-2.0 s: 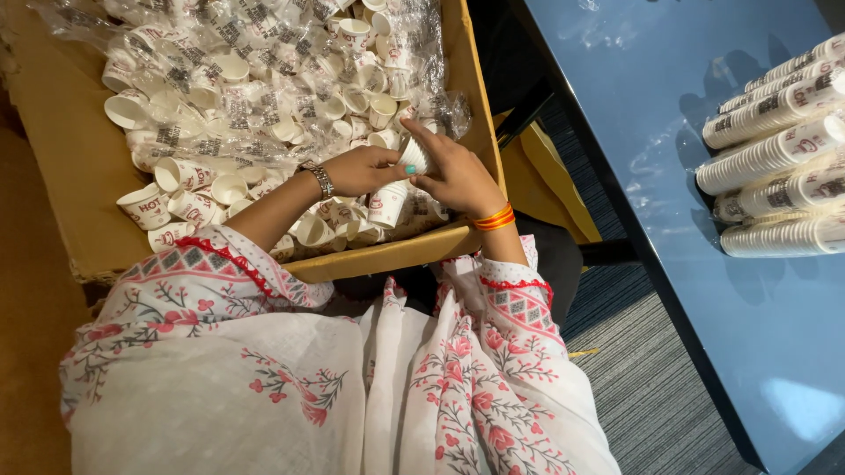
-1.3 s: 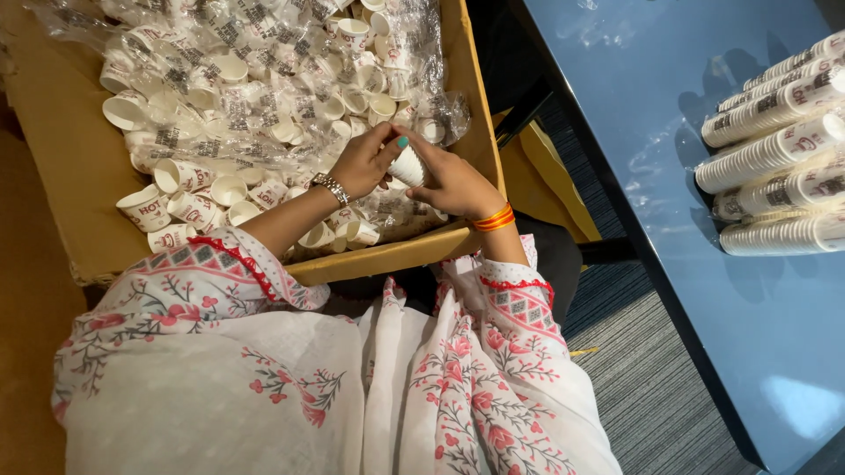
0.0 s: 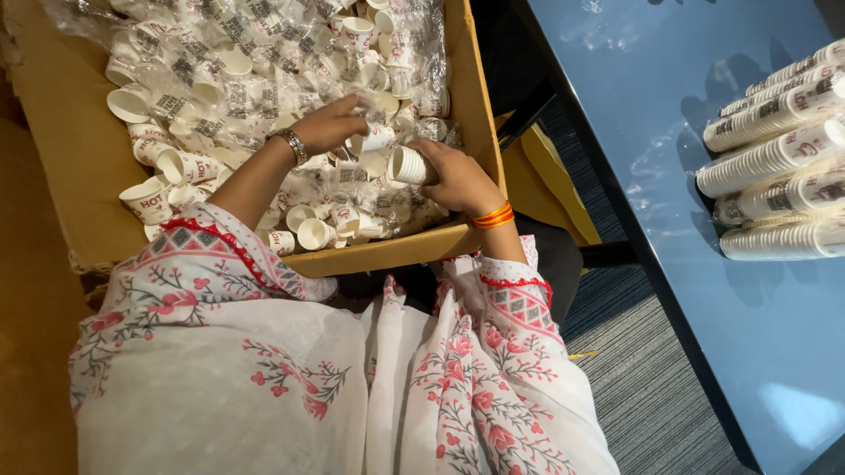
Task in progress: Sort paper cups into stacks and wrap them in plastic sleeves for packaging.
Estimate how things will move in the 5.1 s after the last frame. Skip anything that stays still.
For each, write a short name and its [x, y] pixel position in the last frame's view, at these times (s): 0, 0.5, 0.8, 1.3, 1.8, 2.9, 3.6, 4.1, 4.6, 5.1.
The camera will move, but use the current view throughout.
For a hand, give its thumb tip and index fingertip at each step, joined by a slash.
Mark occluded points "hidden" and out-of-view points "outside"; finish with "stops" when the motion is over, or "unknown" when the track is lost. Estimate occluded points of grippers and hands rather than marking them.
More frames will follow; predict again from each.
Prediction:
white printed paper cup: [374, 139] [377, 132] [381, 144] [393, 155] hidden hidden hidden hidden hidden hidden
white printed paper cup: hidden hidden hidden hidden [368, 226] [365, 226] [387, 206] [389, 163] [382, 152] hidden
left hand: [368, 129]/[373, 109] [375, 151]/[375, 92] [373, 169]/[392, 110] [391, 178]/[408, 117] [389, 155]/[408, 86] [344, 238]/[359, 212] [377, 221]/[378, 206] [394, 180]/[404, 151] [392, 126]/[399, 116] [382, 133]/[376, 157]
right hand: [423, 191]/[408, 146] [425, 184]/[416, 134] [427, 185]/[410, 145] [426, 186]/[419, 151] [411, 187]/[423, 163] [414, 196]/[410, 151] [416, 194]/[413, 149] [414, 195]/[405, 139] [410, 185]/[401, 126] [408, 185]/[399, 127]

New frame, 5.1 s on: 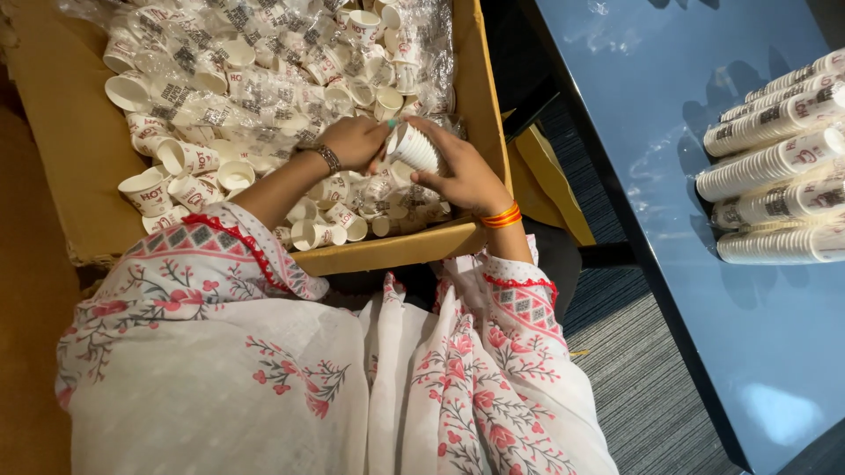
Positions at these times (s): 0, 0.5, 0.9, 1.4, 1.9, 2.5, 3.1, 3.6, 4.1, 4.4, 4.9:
white printed paper cup: hidden hidden hidden [357, 134] [391, 141] hidden hidden hidden hidden hidden hidden
white printed paper cup: hidden hidden hidden hidden hidden hidden hidden hidden [375, 109] [390, 129] hidden
crumpled clear plastic sleeve: hidden [270, 129] [270, 129] [270, 129] [270, 129] [311, 155] [336, 196] [342, 214] [335, 167] [307, 204] [307, 204]
left hand: [386, 131]/[379, 154] [342, 186]/[327, 189] [323, 198]/[321, 190] [349, 134]/[349, 126] [391, 136]/[397, 141] [313, 126]/[306, 112] [338, 186]/[359, 152] [375, 205]/[381, 169] [376, 118]/[365, 99] [397, 131]/[387, 111] [328, 127]/[320, 117]
right hand: [411, 185]/[406, 125] [410, 183]/[406, 124] [411, 182]/[405, 123] [412, 182]/[406, 122] [413, 187]/[404, 119] [413, 181]/[410, 114] [414, 181]/[411, 117] [412, 182]/[409, 119] [418, 175]/[420, 114] [416, 181]/[414, 119] [413, 179]/[410, 110]

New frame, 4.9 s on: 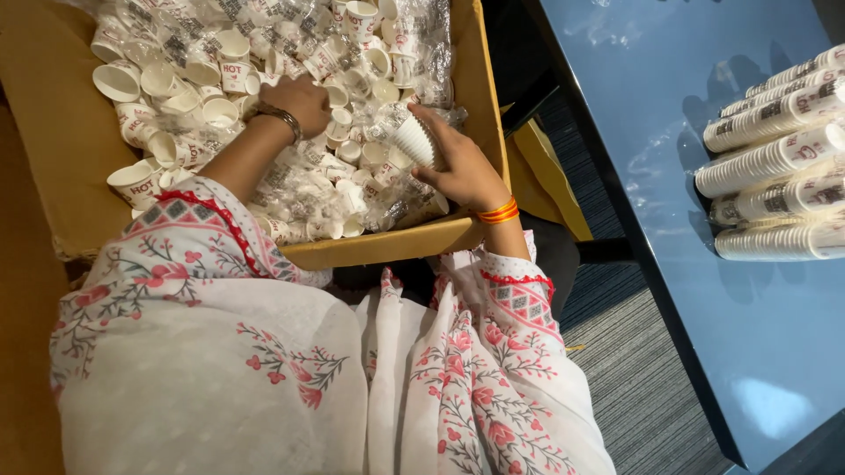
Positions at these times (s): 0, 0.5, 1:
left hand: [329, 122]/[321, 112] [299, 113]/[287, 91] [286, 120]/[277, 92]

